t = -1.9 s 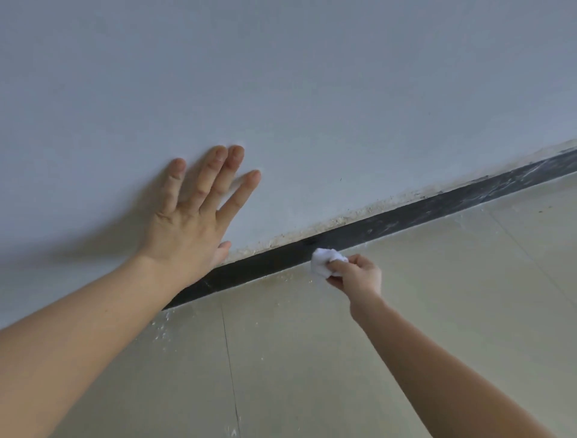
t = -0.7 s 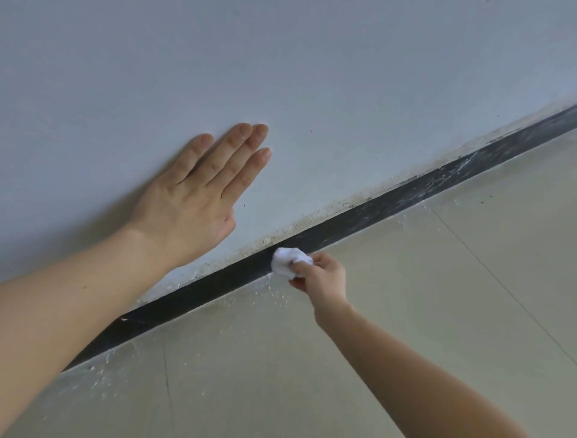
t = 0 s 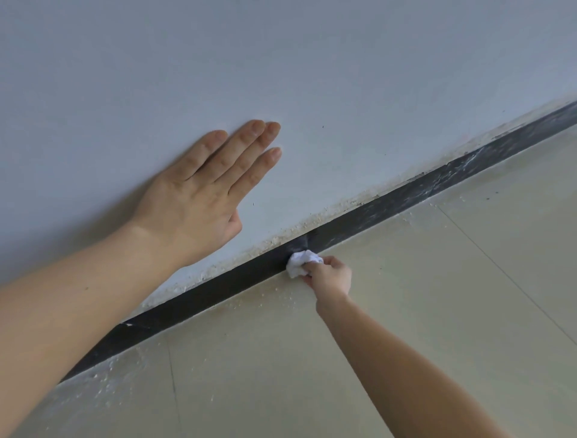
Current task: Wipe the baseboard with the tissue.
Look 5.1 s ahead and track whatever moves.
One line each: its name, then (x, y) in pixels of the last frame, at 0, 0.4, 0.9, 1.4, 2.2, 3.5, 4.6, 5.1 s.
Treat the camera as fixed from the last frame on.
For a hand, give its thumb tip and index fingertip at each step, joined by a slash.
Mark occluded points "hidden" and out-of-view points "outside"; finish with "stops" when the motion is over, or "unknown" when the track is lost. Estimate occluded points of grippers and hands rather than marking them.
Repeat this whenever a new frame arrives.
crumpled white tissue: (303, 263) (352, 242) (372, 231) (388, 256) (484, 147) (507, 161) (356, 230) (354, 239)
left hand: (237, 194)/(278, 138) (236, 195)/(274, 140) (237, 202)/(279, 146) (300, 197)/(338, 114) (387, 39)/outside unknown
right hand: (310, 266)/(309, 264) (358, 249)/(364, 245) (379, 239)/(387, 238) (401, 262)/(408, 260) (506, 146)/(501, 143) (527, 148)/(517, 160) (357, 240)/(362, 230) (359, 249)/(350, 244)

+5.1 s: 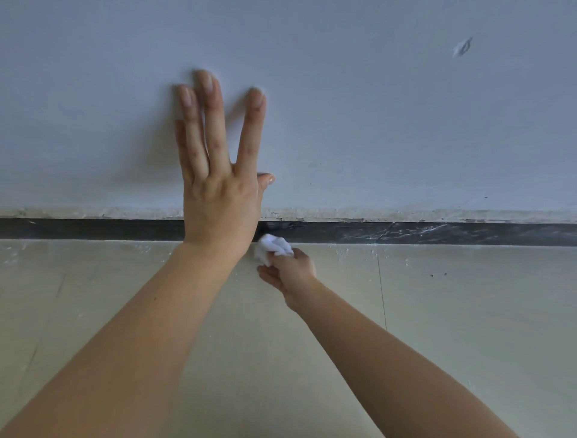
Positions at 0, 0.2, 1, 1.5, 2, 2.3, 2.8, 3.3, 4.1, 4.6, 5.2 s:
crumpled white tissue: (272, 247) (297, 241) (331, 244) (295, 233) (261, 257) (242, 237) (257, 246) (386, 244) (377, 238) (307, 237) (330, 245)
left hand: (271, 173)/(241, 93) (272, 172)/(238, 93) (263, 170)/(238, 102) (256, 171)/(241, 96) (224, 180)/(238, 102) (197, 190)/(240, 110) (205, 198)/(241, 110) (246, 205)/(243, 112) (231, 207)/(248, 112) (231, 207)/(247, 113) (252, 208)/(243, 117)
right hand: (268, 260)/(269, 251) (293, 250)/(292, 240) (323, 250)/(325, 240) (289, 239)/(287, 231) (262, 265)/(257, 258) (245, 246)/(242, 237) (259, 254)/(255, 247) (381, 248)/(382, 245) (365, 239)/(369, 243) (297, 240)/(302, 235) (322, 248)/(326, 242)

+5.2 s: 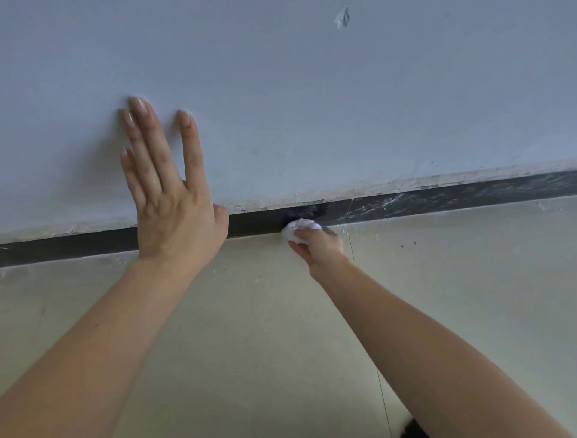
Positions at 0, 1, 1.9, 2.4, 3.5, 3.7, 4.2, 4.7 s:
crumpled white tissue: (299, 230) (408, 214) (328, 214) (430, 208) (412, 218) (428, 207) (424, 212) (527, 193)
left hand: (205, 202)/(174, 114) (274, 167)/(321, 104) (276, 170)/(314, 111) (297, 177)/(360, 122) (388, 147)/(470, 106) (371, 143)/(465, 108) (367, 153)/(465, 105) (361, 151)/(462, 108)
right hand: (292, 234)/(296, 228) (403, 217)/(405, 212) (332, 219)/(336, 218) (429, 210)/(435, 208) (416, 221)/(418, 222) (431, 208)/(442, 209) (428, 211)/(430, 211) (527, 192)/(531, 191)

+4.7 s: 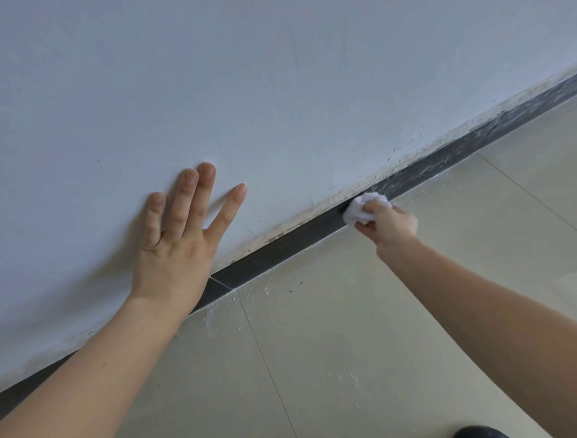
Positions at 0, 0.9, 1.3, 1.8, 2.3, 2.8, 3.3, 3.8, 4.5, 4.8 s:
crumpled white tissue: (364, 208) (344, 227) (411, 180) (397, 180) (315, 254) (409, 198) (271, 276) (290, 256) (401, 211) (466, 181)
left hand: (187, 237)/(234, 184) (305, 187)/(336, 138) unknown
right hand: (364, 207)/(366, 206) (351, 225)/(350, 222) (413, 179)/(417, 181) (401, 175)/(402, 176) (317, 257)/(324, 251) (412, 199)/(416, 197) (273, 274)/(275, 274) (289, 250)/(293, 257) (403, 215)/(410, 210) (472, 179)/(482, 176)

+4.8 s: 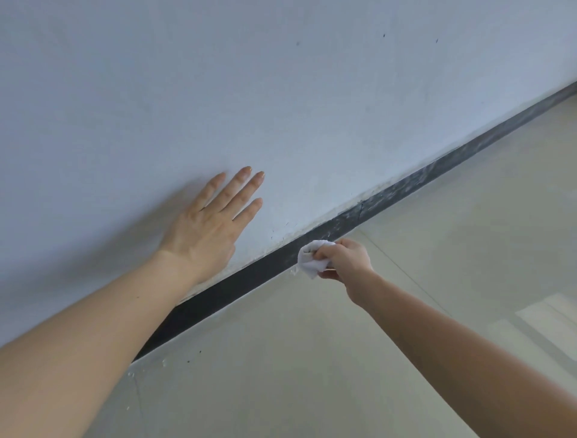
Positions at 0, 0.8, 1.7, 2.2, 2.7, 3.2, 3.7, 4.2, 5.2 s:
crumpled white tissue: (314, 257) (312, 234) (292, 260) (286, 266) (342, 232) (354, 216) (234, 293) (363, 214) (306, 249)
left hand: (229, 228)/(260, 190) (286, 182)/(313, 159) (289, 183)/(315, 156) (285, 180)/(312, 156) (288, 190)/(319, 166) (283, 195)/(316, 170) (281, 197)/(315, 170) (285, 203)/(316, 168) (338, 151)/(371, 115)
right hand: (318, 256)/(323, 253) (317, 244)/(322, 233) (297, 266)/(297, 257) (287, 271)/(291, 266) (342, 234)/(344, 229) (351, 217)/(358, 214) (233, 295)/(237, 290) (362, 217)/(365, 213) (306, 251)/(307, 246)

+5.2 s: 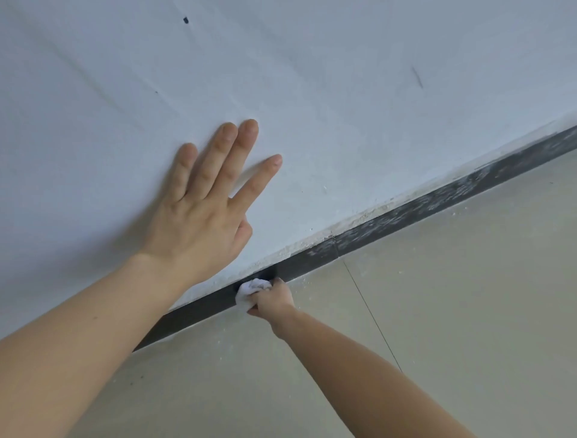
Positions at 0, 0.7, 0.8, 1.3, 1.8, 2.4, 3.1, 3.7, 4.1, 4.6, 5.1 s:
crumpled white tissue: (252, 292) (296, 269) (318, 257) (313, 268) (388, 238) (410, 220) (425, 204) (431, 214) (423, 223) (483, 198) (490, 191)
left hand: (234, 202)/(274, 147) (260, 196)/(287, 144) (260, 197)/(287, 145) (263, 199)/(290, 142) (267, 207)/(295, 145) (306, 195)/(352, 154) (311, 195)/(353, 153) (358, 176)/(402, 133) (361, 176)/(405, 131) (362, 177)/(405, 131) (357, 187)/(401, 138)
right hand: (249, 296)/(257, 286) (299, 273)/(302, 270) (316, 259)/(319, 257) (314, 271)/(315, 266) (388, 244)/(389, 235) (409, 225)/(411, 218) (423, 206)/(422, 203) (430, 220)/(425, 213) (423, 226)/(428, 220) (479, 205)/(482, 195) (492, 194)/(497, 189)

